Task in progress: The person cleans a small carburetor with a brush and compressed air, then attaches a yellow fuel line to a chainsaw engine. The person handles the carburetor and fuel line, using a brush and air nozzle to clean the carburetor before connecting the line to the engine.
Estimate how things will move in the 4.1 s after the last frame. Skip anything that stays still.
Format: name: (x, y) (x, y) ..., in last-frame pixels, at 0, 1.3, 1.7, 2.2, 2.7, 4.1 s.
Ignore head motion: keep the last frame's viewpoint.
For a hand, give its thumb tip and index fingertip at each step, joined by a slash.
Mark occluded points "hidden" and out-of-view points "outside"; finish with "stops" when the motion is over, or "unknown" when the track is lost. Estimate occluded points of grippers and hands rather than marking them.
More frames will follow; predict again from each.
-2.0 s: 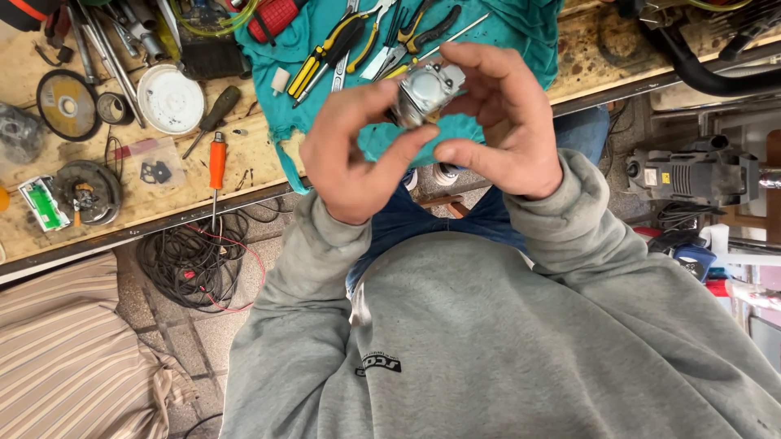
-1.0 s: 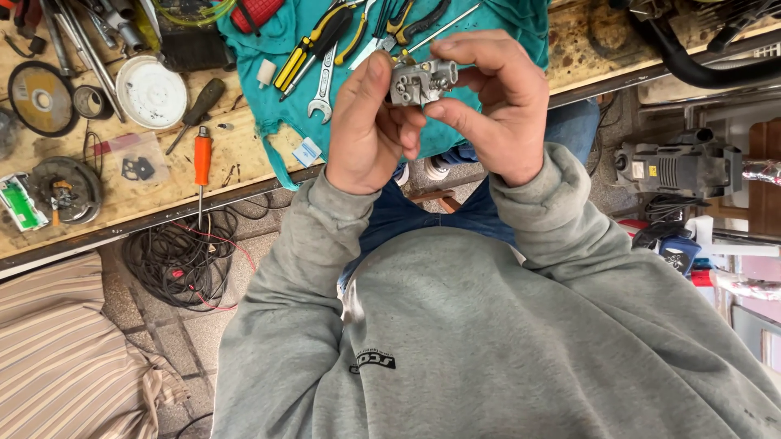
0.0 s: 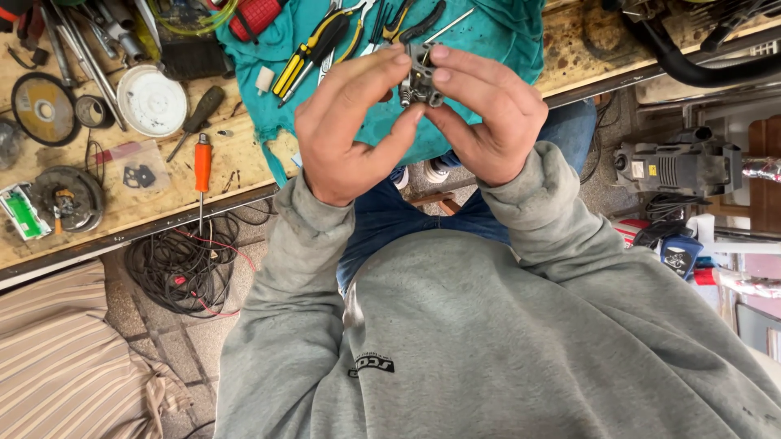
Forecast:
small metal carburetor: (421, 79) (424, 82) (453, 95) (482, 83) (471, 83) (477, 105)
blue and grey chainsaw: (696, 22) (696, 22) (696, 22) (696, 22) (696, 22) outside
left hand: (418, 106)/(403, 62) (410, 109)/(401, 81) (428, 114)/(432, 55) (487, 108)/(478, 60) (465, 98)/(469, 61) (599, 35)/outside
right hand: (417, 101)/(439, 75) (423, 105)/(425, 106) (460, 119)/(472, 97) (493, 100)/(510, 59) (568, 188)/(557, 155) outside

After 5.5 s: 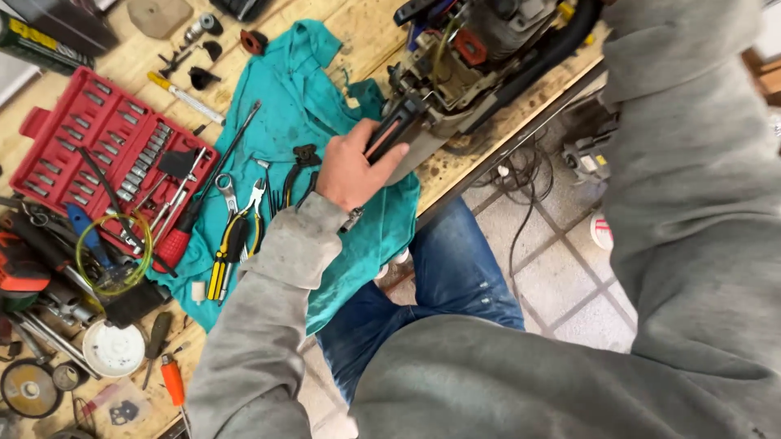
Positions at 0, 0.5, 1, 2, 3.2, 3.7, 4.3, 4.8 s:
blue and grey chainsaw: (476, 61) (463, 92) (456, 87) stops
loop of yellow fuel line: (115, 252) (115, 252) (115, 252) hidden (84, 296) (100, 342) (344, 311) (374, 312)
left hand: (404, 147)/(387, 134) (373, 194)/(353, 149) (178, 314)/(156, 303) (262, 307)/(196, 305) (128, 311)/(112, 293) (153, 366)/(150, 366) (365, 354)/(364, 350) (355, 356)/(355, 354)

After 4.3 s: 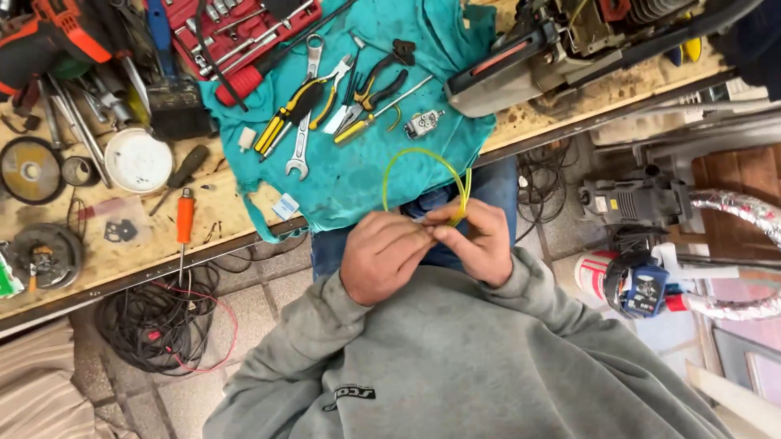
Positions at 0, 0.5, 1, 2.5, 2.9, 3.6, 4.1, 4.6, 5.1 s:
loop of yellow fuel line: (427, 189) (450, 205) (514, 238) (522, 238) (521, 212) (475, 189) stops
short olive-yellow fuel hose: (577, 15) (577, 15) (577, 15) (577, 15) (577, 15) (630, 47) (671, 73) (636, 82) (642, 90)
left hand: (432, 237)/(435, 232) (419, 237)/(420, 234) (523, 283)/(539, 280) (577, 205)/(591, 197) (605, 150)/(616, 142) (532, 143)/(538, 131) stops
right hand: (433, 232)/(429, 215) (458, 243)/(467, 242) (558, 252)/(606, 219) (592, 227)/(582, 202) (560, 201)/(574, 172) (672, 61)/(650, 30) (675, 73)/(660, 47) (672, 60)/(662, 39) (667, 82)/(652, 50)

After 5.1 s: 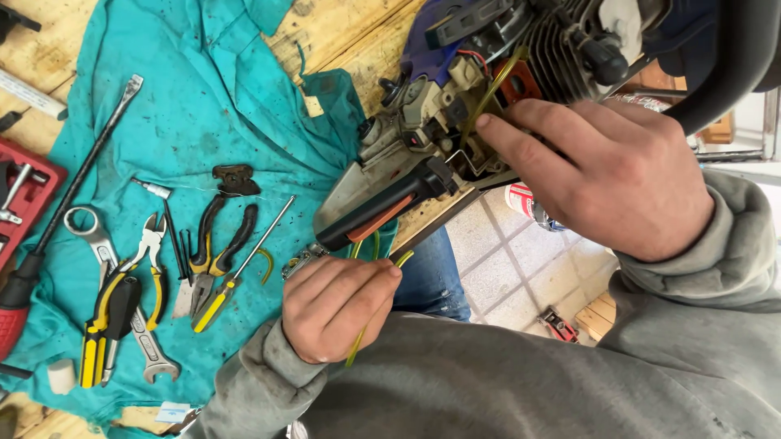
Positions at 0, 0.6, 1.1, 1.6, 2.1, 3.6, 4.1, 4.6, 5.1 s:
loop of yellow fuel line: (366, 290) (363, 293) (372, 293) (371, 291) (371, 297) (374, 312) (378, 332) (378, 337) (383, 341)
short olive-yellow fuel hose: (494, 88) (467, 85) (483, 87) (508, 77) (500, 77) (490, 79) hidden hidden hidden
left hand: (394, 271)/(395, 273) (390, 272)/(393, 272) (395, 280)/(399, 279) (397, 282)/(400, 282) (396, 287)/(400, 285) (400, 298)/(404, 295) (401, 325)/(417, 305) (403, 323)/(412, 318) (408, 327)/(416, 320)
right hand: (524, 144)/(492, 107) (517, 161)/(469, 113) (494, 134)/(498, 118) (499, 112)/(516, 110) (497, 97)/(520, 104) (493, 101)/(518, 69) unknown

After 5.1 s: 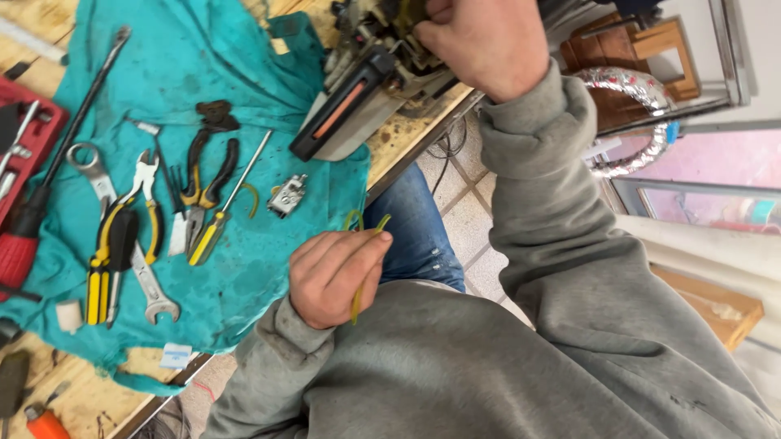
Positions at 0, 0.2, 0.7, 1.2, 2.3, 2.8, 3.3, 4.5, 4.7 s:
loop of yellow fuel line: (359, 259) (360, 260) (385, 257) (374, 263) (358, 259) (352, 265) (362, 262) (379, 247) (385, 222)
short olive-yellow fuel hose: hidden hidden hidden outside (411, 35) (423, 34) (409, 3) outside outside
left hand: (382, 248)/(386, 236) (376, 252)/(380, 236) (402, 246)/(409, 233) (389, 253)/(396, 235) (380, 247)/(386, 235) (376, 252)/(378, 240) (381, 255)/(384, 237) (368, 202)/(374, 175) (363, 166)/(364, 146)
right hand: (431, 30)/(439, 15) (420, 27)/(429, 22) (435, 20)/(435, 15) (443, 39)/outside (428, 34)/(443, 25) (443, 37)/(447, 19) (430, 38)/(442, 17) (459, 60)/(404, 14) (444, 54)/(408, 14)

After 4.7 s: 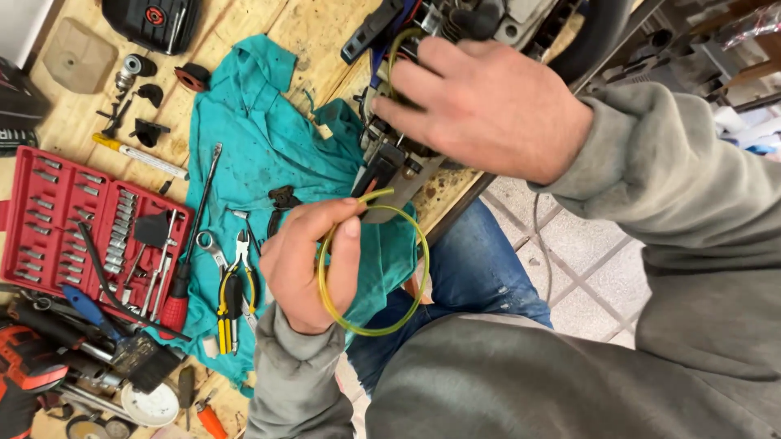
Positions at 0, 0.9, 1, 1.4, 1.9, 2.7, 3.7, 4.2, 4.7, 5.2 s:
loop of yellow fuel line: (373, 268) (350, 253) (349, 258) (348, 256) (348, 255) (348, 257) (353, 259) (342, 259) (346, 255) (358, 267)
short olive-yellow fuel hose: (397, 51) (421, 122) (419, 116) (400, 109) (388, 106) hidden hidden hidden (374, 93) hidden
left hand: (354, 221)/(351, 207) (358, 219)/(346, 207) (356, 223)/(345, 210) (361, 226)/(347, 212) (363, 229)/(352, 217) (360, 229)/(349, 218) (362, 238)/(352, 226) (364, 235)/(354, 230) (364, 228)/(353, 222) (357, 238)/(348, 233)
right hand: (421, 113)/(379, 89) (457, 113)/(440, 95) (455, 109)/(431, 88) (426, 101)/(398, 88) (425, 115)/(390, 89) (411, 134)/(376, 121) (365, 126)/(354, 117) (367, 120)/(349, 119) (381, 101)/(363, 99) (370, 105)/(372, 94)

